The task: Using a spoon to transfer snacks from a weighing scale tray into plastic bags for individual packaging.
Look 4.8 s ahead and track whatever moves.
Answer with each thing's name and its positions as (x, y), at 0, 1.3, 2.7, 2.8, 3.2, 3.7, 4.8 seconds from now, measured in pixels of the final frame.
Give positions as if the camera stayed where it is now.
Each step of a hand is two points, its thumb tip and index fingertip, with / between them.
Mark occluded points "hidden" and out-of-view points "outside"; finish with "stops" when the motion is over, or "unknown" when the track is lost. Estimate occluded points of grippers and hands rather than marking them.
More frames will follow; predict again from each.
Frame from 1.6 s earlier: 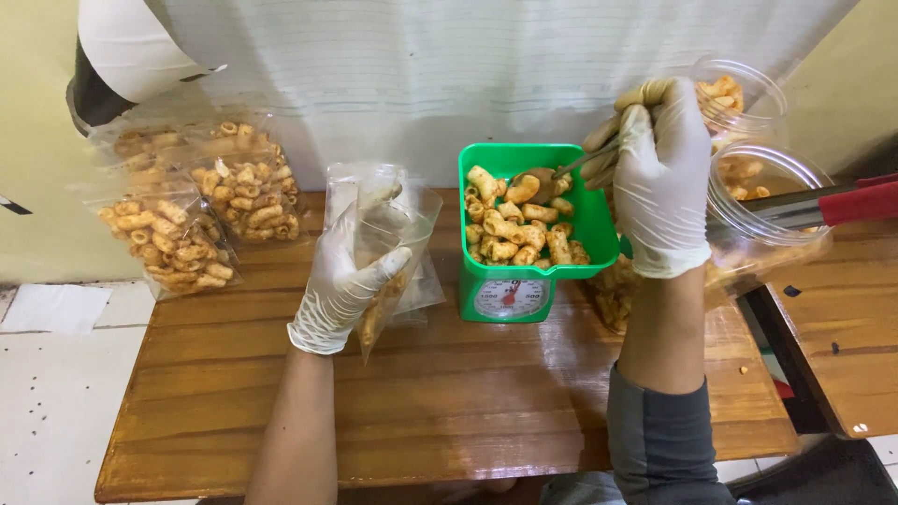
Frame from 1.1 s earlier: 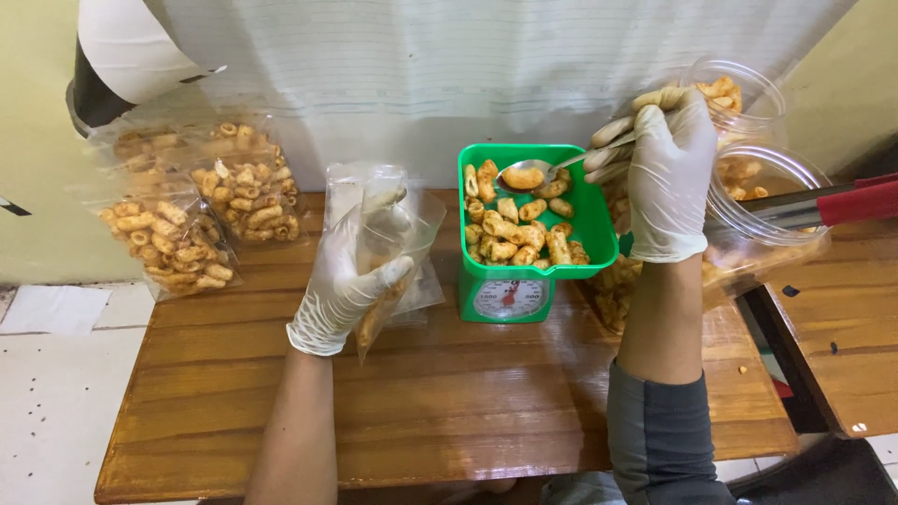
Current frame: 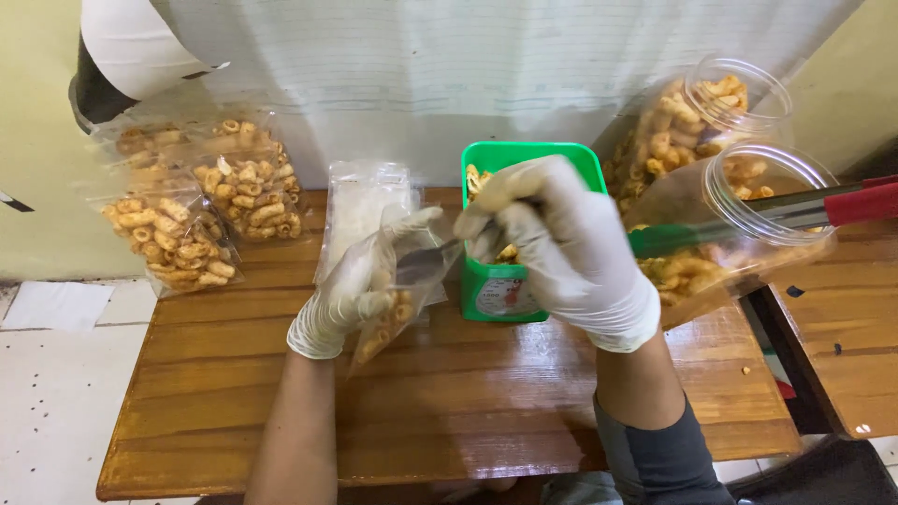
metal spoon: (438, 255) (591, 157) (566, 156) (568, 157) (471, 190) (571, 162) (543, 164)
clear plastic bag with a few snacks: (397, 292) (399, 273) stops
left hand: (390, 292)/(434, 211) (421, 284)/(407, 193) (419, 274)/(407, 192) (421, 278)/(410, 198) (425, 280)/(422, 198) (424, 276)/(415, 197) (424, 275)/(414, 197)
right hand: (510, 206)/(495, 211) (699, 107)/(689, 106) (662, 103)/(656, 103) (667, 102)/(664, 100) (561, 138)/(557, 136) (652, 106)/(648, 105) (627, 109)/(623, 112)

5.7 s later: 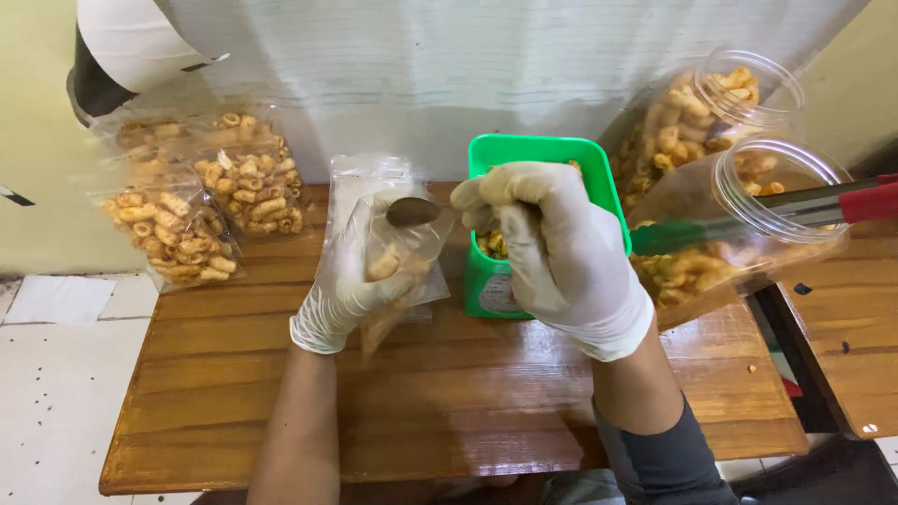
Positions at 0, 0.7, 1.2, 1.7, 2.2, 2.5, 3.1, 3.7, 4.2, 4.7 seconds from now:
metal spoon: (431, 210) (432, 232) (411, 258) (400, 259) (602, 148) (580, 144) (537, 161) (539, 161) (516, 173) (417, 242)
clear plastic bag with a few snacks: (398, 267) (387, 276) (384, 277) (381, 284) (378, 264) (383, 260) (385, 262) (392, 261) (390, 264) (378, 276)
left hand: (423, 274)/(415, 200) (380, 291)/(422, 195) (374, 289)/(425, 200) (379, 295)/(408, 197) (392, 288)/(400, 188) (399, 281)/(398, 188) (405, 269)/(406, 186) (413, 271)/(413, 190) (417, 280)/(417, 193) (368, 298)/(406, 195)
right hand: (515, 202)/(496, 190) (519, 210)/(506, 205) (459, 233)/(434, 241) (458, 249)/(418, 250) (747, 100)/(744, 104) (667, 91)/(663, 90) (618, 101)/(613, 103) (622, 98)/(620, 105) (617, 102)/(610, 108) (475, 229)/(459, 223)

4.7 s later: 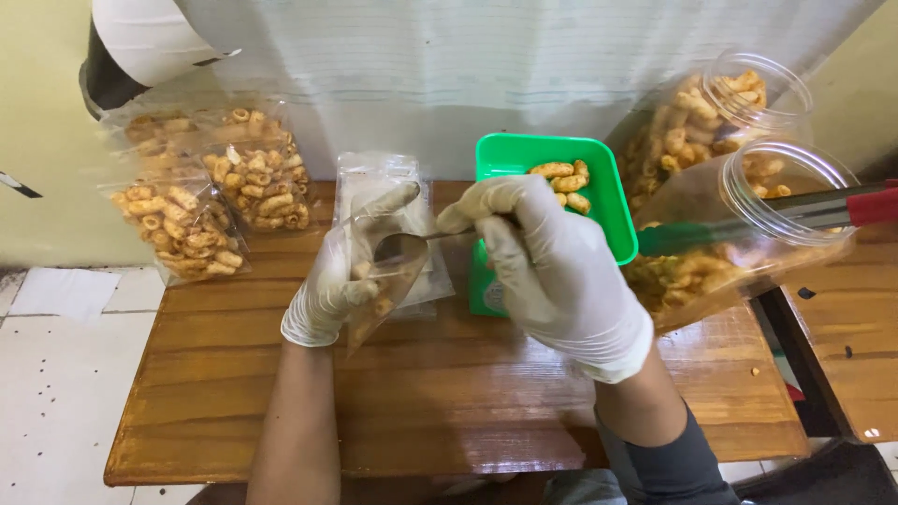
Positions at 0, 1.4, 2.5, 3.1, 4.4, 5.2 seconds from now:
metal spoon: (425, 238) (449, 247) (589, 143) (612, 155) (591, 153) (558, 161)
clear plastic bag with a few snacks: (384, 272) (395, 266) (390, 253) (398, 248) (408, 254) (410, 255)
left hand: (375, 293)/(412, 192) (373, 232)/(419, 194) (401, 274)/(396, 174) (415, 259)/(405, 173) (424, 261)/(420, 187) (433, 257)/(411, 177)
right hand: (484, 226)/(467, 220) (515, 185)/(499, 184) (722, 93)/(724, 101) (682, 109)/(667, 100) (660, 96)/(653, 97) (653, 104)/(644, 102)

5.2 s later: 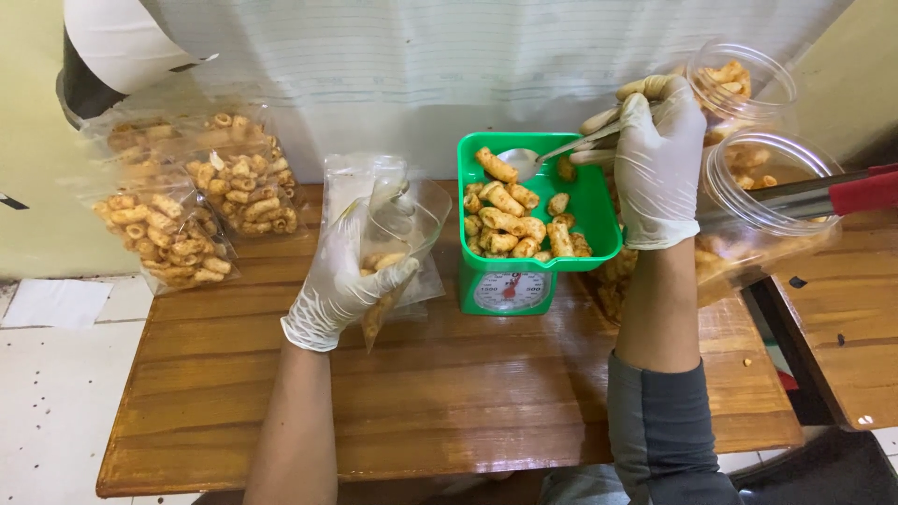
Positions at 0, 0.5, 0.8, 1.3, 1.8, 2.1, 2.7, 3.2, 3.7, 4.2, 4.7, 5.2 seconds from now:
metal spoon: (544, 157) (543, 150) (479, 174) (437, 229) (427, 230) (414, 225) (402, 233) (396, 232) (605, 151) (592, 145) (537, 167) (538, 166)
left hand: (419, 258)/(396, 177) (418, 259)/(406, 190) (416, 261)/(409, 215) (412, 273)/(411, 194) (416, 283)/(408, 195) (411, 279)/(403, 192) (413, 276)/(407, 191) (416, 278)/(406, 192) (413, 265)/(398, 180) (414, 261)/(401, 183) (419, 266)/(405, 187) (420, 267)/(406, 186)
right hand: (637, 97)/(628, 95) (643, 94)/(636, 91) (574, 111)/(567, 111) (507, 197)/(488, 192) (484, 231)/(443, 204) (472, 219)/(441, 210) (461, 224)/(427, 212) (436, 225)/(409, 221) (733, 84)/(716, 83) (685, 87)/(675, 87) (612, 98)/(605, 100) (619, 103)/(611, 98)

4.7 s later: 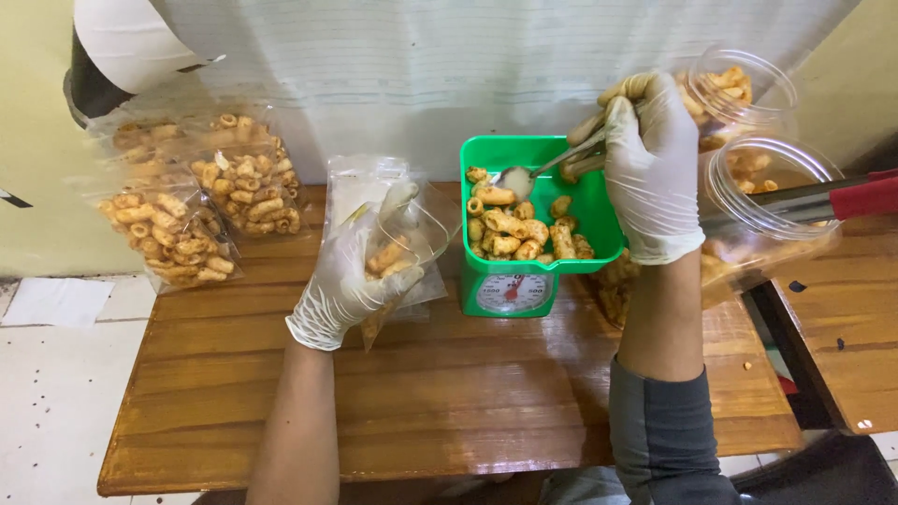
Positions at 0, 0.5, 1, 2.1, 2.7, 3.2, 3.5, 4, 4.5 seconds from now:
metal spoon: (540, 170) (541, 169) (550, 162) (435, 229) (448, 233) (442, 228) (560, 151) (596, 138) (608, 139)
clear plastic bag with a few snacks: (397, 260) (398, 259) (399, 261) (396, 278) (401, 268) (403, 266) (396, 268) (397, 257) (401, 262)
left hand: (423, 267)/(410, 189) (424, 268)/(410, 188) (424, 272)/(413, 190) (417, 284)/(433, 205) (424, 297)/(428, 204) (426, 298)/(424, 205) (417, 275)/(411, 187) (421, 271)/(404, 185) (425, 270)/(408, 186)
right hand: (615, 103)/(608, 104) (621, 107)/(614, 102) (635, 109)/(628, 102) (477, 193)/(464, 194) (482, 199)/(466, 200) (482, 190)/(465, 195) (655, 97)/(667, 84) (658, 109)/(645, 92) (660, 107)/(638, 96)

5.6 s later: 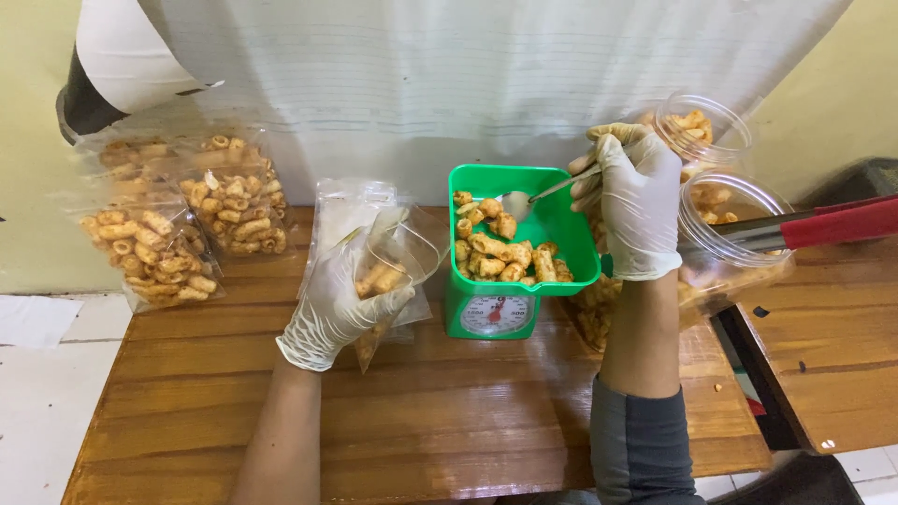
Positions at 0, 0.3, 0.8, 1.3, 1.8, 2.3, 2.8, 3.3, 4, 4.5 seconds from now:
metal spoon: (540, 195) (533, 195) (530, 192) (538, 182) (442, 223) (421, 255) (422, 270) (419, 257) (393, 277) (395, 280)
clear plastic bag with a few snacks: (389, 282) (390, 282) (389, 283) (388, 284) (388, 285) (379, 291) (382, 289) (365, 288) (362, 289) (371, 286)
left hand: (414, 296)/(400, 219) (416, 298)/(402, 222) (416, 303)/(404, 228) (419, 307)/(407, 233) (416, 288)/(417, 224) (400, 304)/(409, 222) (412, 314)/(414, 225) (398, 309)/(399, 216) (381, 323)/(391, 212) (351, 263)/(403, 212)
right hand: (605, 135)/(592, 136) (594, 137)/(587, 135) (594, 135)/(592, 129) (620, 128)/(619, 117) (499, 192)/(499, 161) (464, 223)/(450, 195) (465, 227)/(450, 207) (468, 222)/(459, 212) (433, 242)/(420, 224) (434, 235)/(419, 216)

